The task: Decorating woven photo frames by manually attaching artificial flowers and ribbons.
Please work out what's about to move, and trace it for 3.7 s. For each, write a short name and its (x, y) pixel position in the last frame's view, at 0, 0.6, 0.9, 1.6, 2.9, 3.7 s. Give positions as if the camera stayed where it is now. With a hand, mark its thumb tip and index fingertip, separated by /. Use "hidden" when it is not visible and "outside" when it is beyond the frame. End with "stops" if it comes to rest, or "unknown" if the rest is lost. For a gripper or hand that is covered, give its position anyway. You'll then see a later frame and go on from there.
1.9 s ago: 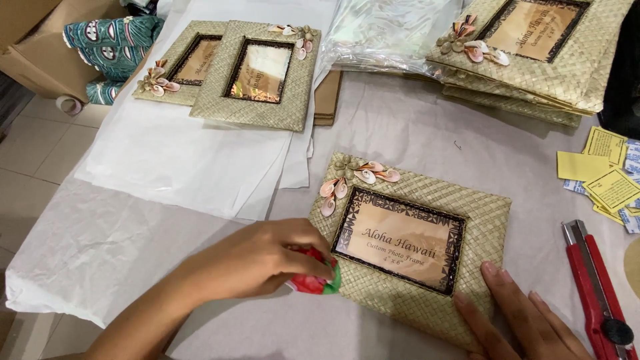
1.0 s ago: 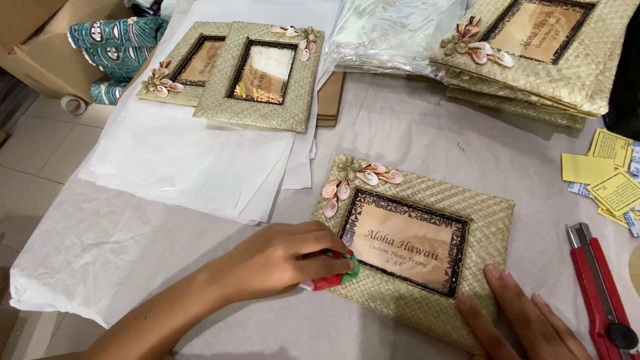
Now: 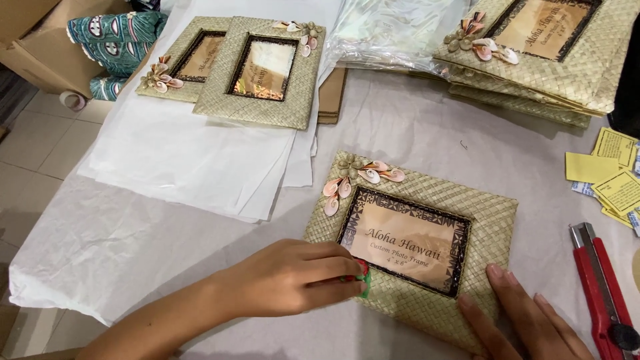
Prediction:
red and green cloth: (359, 278) (370, 286) (359, 282) (354, 258) (335, 229) (305, 213)
left hand: (356, 288)/(355, 283) (356, 292)/(371, 288) (350, 293)/(352, 287) (343, 269)/(354, 259) (325, 238)/(329, 238) (302, 217)/(313, 217)
right hand: (465, 359)/(464, 295) (468, 358)/(461, 298) (473, 358)/(463, 296) (484, 355)/(469, 297) outside/(475, 304) (495, 359)/(483, 305)

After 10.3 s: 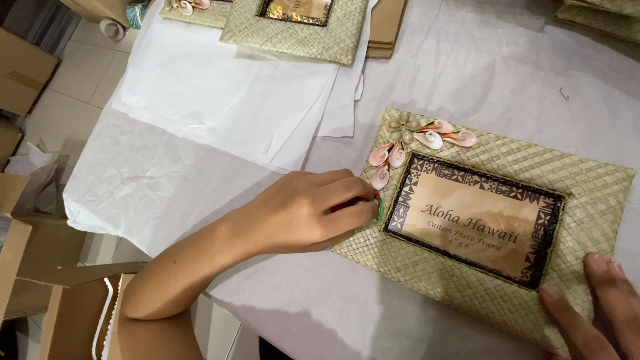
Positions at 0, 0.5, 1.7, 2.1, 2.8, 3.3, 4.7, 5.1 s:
red and green cloth: (374, 203) (354, 234) (386, 242) (383, 268) (378, 200) (375, 190) (387, 195) (384, 189)
left hand: (365, 203)/(364, 208) (357, 230)/(361, 242) (376, 241)/(382, 240) (375, 261)/(380, 264) (374, 210)/(374, 206) (378, 197)/(382, 192) (379, 209)/(387, 206) (373, 197)/(381, 192)

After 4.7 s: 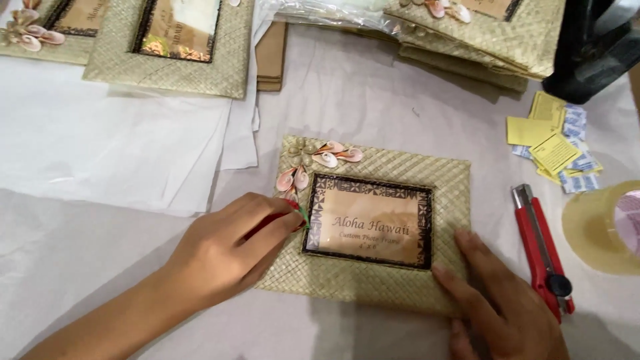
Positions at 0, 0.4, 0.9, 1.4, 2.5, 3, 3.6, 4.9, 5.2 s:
red and green cloth: (295, 212) (292, 207) (291, 209) (288, 203) (273, 177) (250, 170) (283, 159) (298, 152) (293, 153)
left hand: (290, 227)/(297, 222) (283, 216)/(290, 210) (291, 224)/(293, 213) (284, 217)/(286, 206) (278, 172)/(288, 155) (256, 161)/(259, 151) (283, 159)/(292, 145) (293, 164)/(302, 153) (290, 161)/(297, 153)
right hand: (459, 316)/(439, 266) (461, 322)/(444, 270) (455, 316)/(439, 267) (459, 314)/(437, 264) (435, 312)/(435, 265) (434, 311)/(434, 264) (433, 311)/(435, 267) (436, 313)/(438, 266) (435, 318)/(437, 264)

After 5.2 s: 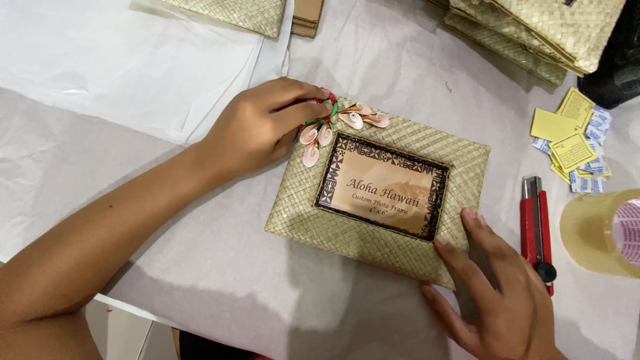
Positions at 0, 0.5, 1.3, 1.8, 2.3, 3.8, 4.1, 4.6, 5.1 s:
red and green cloth: (323, 109) (325, 109) (345, 115) (323, 111) (310, 101) (314, 105) (313, 99) (315, 110) (309, 103)
left hand: (318, 117)/(327, 110) (319, 116)/(326, 110) (328, 126)/(351, 120) (305, 105)/(328, 111) (285, 93)/(320, 84) (315, 118)/(331, 101) (306, 106)/(323, 88) (316, 121)/(332, 102) (305, 108)/(320, 87)
right hand: (426, 287)/(440, 240) (438, 225)/(450, 170) (434, 219)/(448, 168) (440, 217)/(448, 169) (440, 219)/(448, 170) (441, 223)/(442, 171) stops

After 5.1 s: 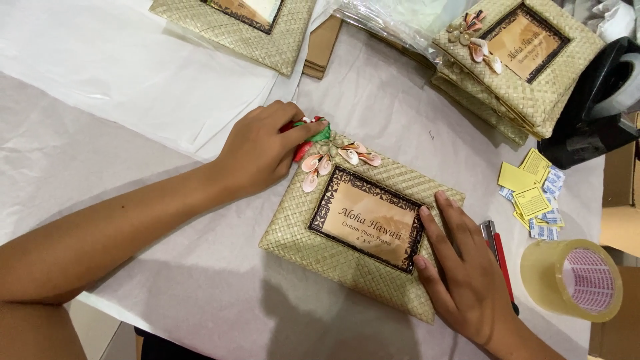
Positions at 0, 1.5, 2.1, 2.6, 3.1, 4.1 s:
left hand: (307, 138)/(322, 122) (306, 133)/(329, 114) (313, 147)/(336, 137) (306, 143)/(332, 126) (305, 136)/(332, 120) (304, 139)/(326, 124)

